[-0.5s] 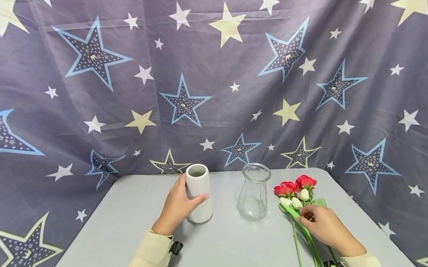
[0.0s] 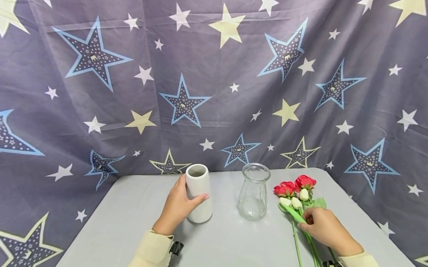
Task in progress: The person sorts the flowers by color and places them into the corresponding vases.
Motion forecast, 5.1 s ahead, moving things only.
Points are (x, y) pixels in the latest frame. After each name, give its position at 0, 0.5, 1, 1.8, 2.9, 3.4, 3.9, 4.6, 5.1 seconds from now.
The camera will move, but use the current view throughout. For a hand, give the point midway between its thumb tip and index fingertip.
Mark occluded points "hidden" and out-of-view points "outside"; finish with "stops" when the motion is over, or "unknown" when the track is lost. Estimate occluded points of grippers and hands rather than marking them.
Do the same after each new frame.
white tulip with green stem: (300, 220) (299, 219) (301, 217) (302, 212) (304, 204) (304, 198) (307, 194) (309, 190) (312, 195)
right hand: (294, 223) (296, 225) (297, 221) (295, 214) (295, 204) (295, 200) (297, 195) (300, 189) (304, 196)

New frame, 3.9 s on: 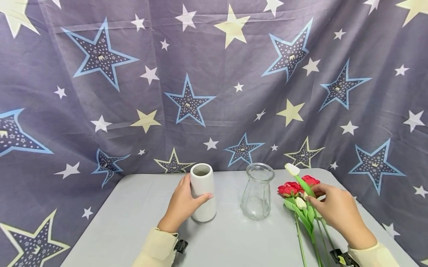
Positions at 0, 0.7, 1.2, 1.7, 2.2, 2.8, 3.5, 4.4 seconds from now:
white tulip with green stem: (310, 194) (313, 190) (315, 195) (316, 196) (316, 197) (315, 194) (309, 187) (302, 177)
right hand: (300, 194) (303, 189) (307, 196) (308, 204) (310, 216) (309, 214) (301, 203) (294, 195)

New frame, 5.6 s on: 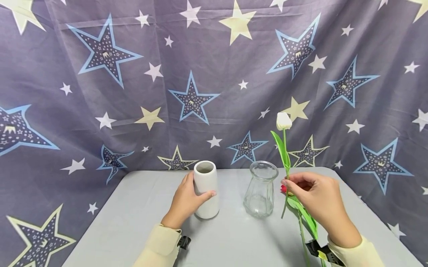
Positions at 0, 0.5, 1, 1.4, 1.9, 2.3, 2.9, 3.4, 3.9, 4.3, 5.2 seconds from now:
white tulip with green stem: (287, 165) (280, 160) (274, 156) (270, 152) (262, 152) (258, 148) (258, 141) (255, 140) (262, 145) (264, 147) (248, 159)
right hand: (278, 181) (271, 178) (265, 173) (260, 169) (252, 169) (248, 166) (244, 162) (240, 161) (239, 161) (237, 160) (228, 161)

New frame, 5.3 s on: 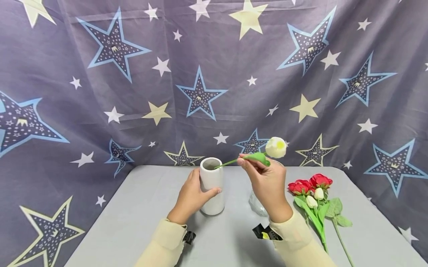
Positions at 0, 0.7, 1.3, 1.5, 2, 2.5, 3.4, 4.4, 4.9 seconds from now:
white tulip with green stem: (253, 157) (242, 157) (232, 160) (230, 161) (225, 169) (221, 172) (223, 171) (221, 167) (220, 166)
right hand: (233, 158) (223, 158) (216, 160) (214, 162) (212, 167) (214, 168) (212, 168) (210, 168) (217, 171)

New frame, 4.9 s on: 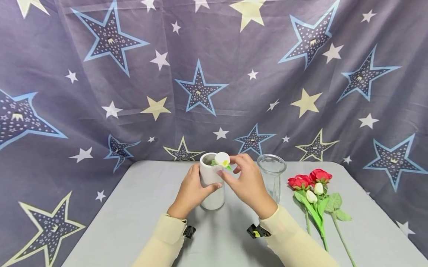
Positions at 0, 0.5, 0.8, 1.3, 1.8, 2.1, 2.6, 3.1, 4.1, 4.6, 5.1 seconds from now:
right hand: (218, 167) (228, 172) (236, 176) (251, 186) (266, 192) (274, 198) (291, 203) (305, 207) (312, 220) (314, 227) (317, 235)

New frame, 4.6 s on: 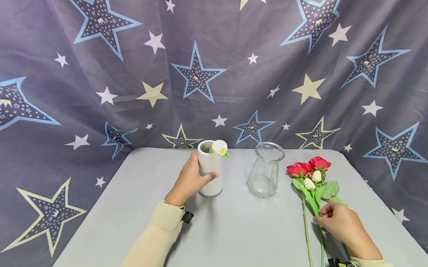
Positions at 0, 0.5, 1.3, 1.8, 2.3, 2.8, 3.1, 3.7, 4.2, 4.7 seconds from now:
white tulip with green stem: (316, 206) (317, 209) (320, 213) (320, 212) (319, 206) (320, 201) (324, 196) (323, 194) (325, 191) (319, 182)
right hand: (310, 215) (313, 223) (313, 226) (315, 218) (310, 209) (310, 202) (311, 199) (312, 191) (312, 185) (308, 177)

